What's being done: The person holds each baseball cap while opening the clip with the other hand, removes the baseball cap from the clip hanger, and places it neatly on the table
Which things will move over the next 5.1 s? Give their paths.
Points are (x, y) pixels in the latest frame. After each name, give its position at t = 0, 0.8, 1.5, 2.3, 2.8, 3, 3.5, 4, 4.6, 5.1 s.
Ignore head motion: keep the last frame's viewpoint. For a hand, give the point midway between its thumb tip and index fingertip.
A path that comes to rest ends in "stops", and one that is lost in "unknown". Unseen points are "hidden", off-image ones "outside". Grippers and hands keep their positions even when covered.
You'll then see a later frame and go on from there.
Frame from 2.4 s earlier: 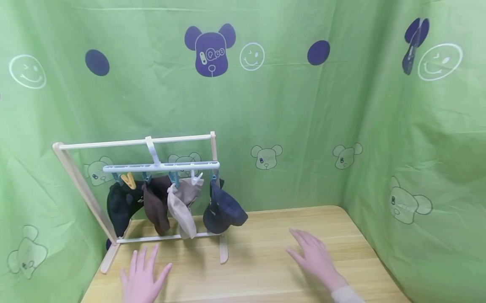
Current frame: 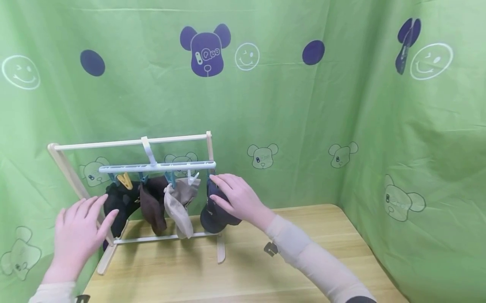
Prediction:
left hand: (126, 202) (96, 173) (89, 151) (94, 139) (101, 139) (103, 139) (108, 141) (108, 139) (109, 139) (117, 140)
right hand: (223, 186) (207, 166) (193, 150) (187, 142) (188, 144) (188, 144) (188, 145) (189, 145) (191, 144) (201, 143)

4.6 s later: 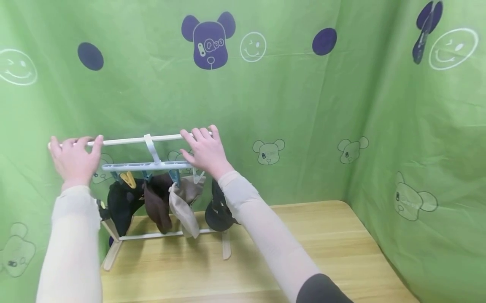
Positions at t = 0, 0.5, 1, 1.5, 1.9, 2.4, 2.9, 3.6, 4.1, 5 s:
wooden drying rack: (153, 191) (161, 191) (173, 190) (185, 190) (192, 190) (205, 189) (219, 188) (234, 187) (246, 186) (256, 185)
light blue clip hanger: (160, 166) (168, 165) (179, 164) (191, 164) (199, 164) (212, 163) (226, 161) (241, 161) (253, 159) (264, 157)
black baseball cap: (123, 203) (130, 203) (142, 202) (153, 200) (159, 201) (171, 200) (183, 199) (198, 197) (208, 196) (218, 194)
left hand: (111, 137) (119, 138) (131, 136) (143, 135) (152, 136) (165, 136) (182, 136) (199, 135) (212, 135) (223, 134)
right hand: (195, 141) (205, 140) (217, 138) (229, 137) (238, 137) (251, 137) (266, 135) (283, 133) (296, 131) (309, 129)

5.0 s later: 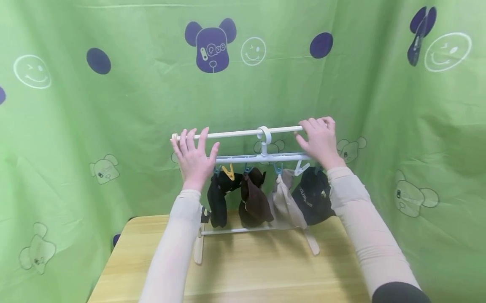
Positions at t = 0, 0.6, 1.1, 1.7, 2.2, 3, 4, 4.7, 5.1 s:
left hand: (225, 135) (225, 137) (225, 138) (223, 162) (225, 185) (225, 199) (228, 195) (224, 196) (224, 201)
right hand: (308, 129) (308, 130) (308, 133) (301, 153) (292, 167) (266, 180) (236, 191) (232, 187) (232, 184)

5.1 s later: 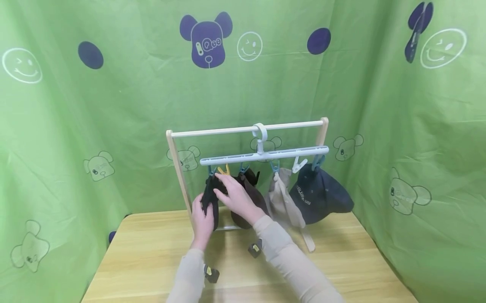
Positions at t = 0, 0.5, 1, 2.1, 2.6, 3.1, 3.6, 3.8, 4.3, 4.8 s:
black baseball cap: (210, 196) (211, 197) (211, 200) (213, 203) (213, 204) (213, 205) (213, 205) (213, 205) (209, 207) (208, 208)
left hand: (220, 197) (220, 200) (219, 202) (222, 205) (222, 206) (223, 207) (221, 207) (219, 208) (215, 210) (213, 211)

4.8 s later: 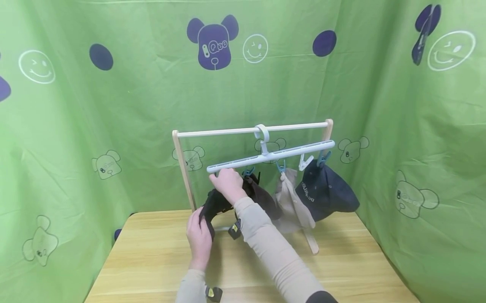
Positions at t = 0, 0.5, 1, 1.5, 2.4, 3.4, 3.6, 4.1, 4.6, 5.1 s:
black baseball cap: (212, 208) (208, 210) (203, 212) (200, 214) (191, 217) (176, 224) (172, 227) (160, 233) (152, 241) (149, 245)
left hand: (217, 211) (211, 212) (205, 214) (201, 216) (191, 220) (173, 227) (170, 230) (159, 235) (150, 245) (149, 249)

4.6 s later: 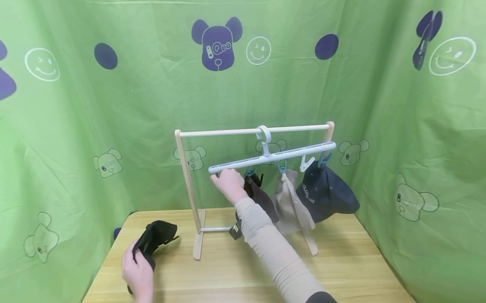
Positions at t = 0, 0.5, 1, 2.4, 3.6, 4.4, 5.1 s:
black baseball cap: (152, 240) (149, 244) (146, 251) (130, 266) stops
left hand: (150, 243) (149, 247) (151, 253) (151, 268) (162, 273) (169, 277) (166, 273)

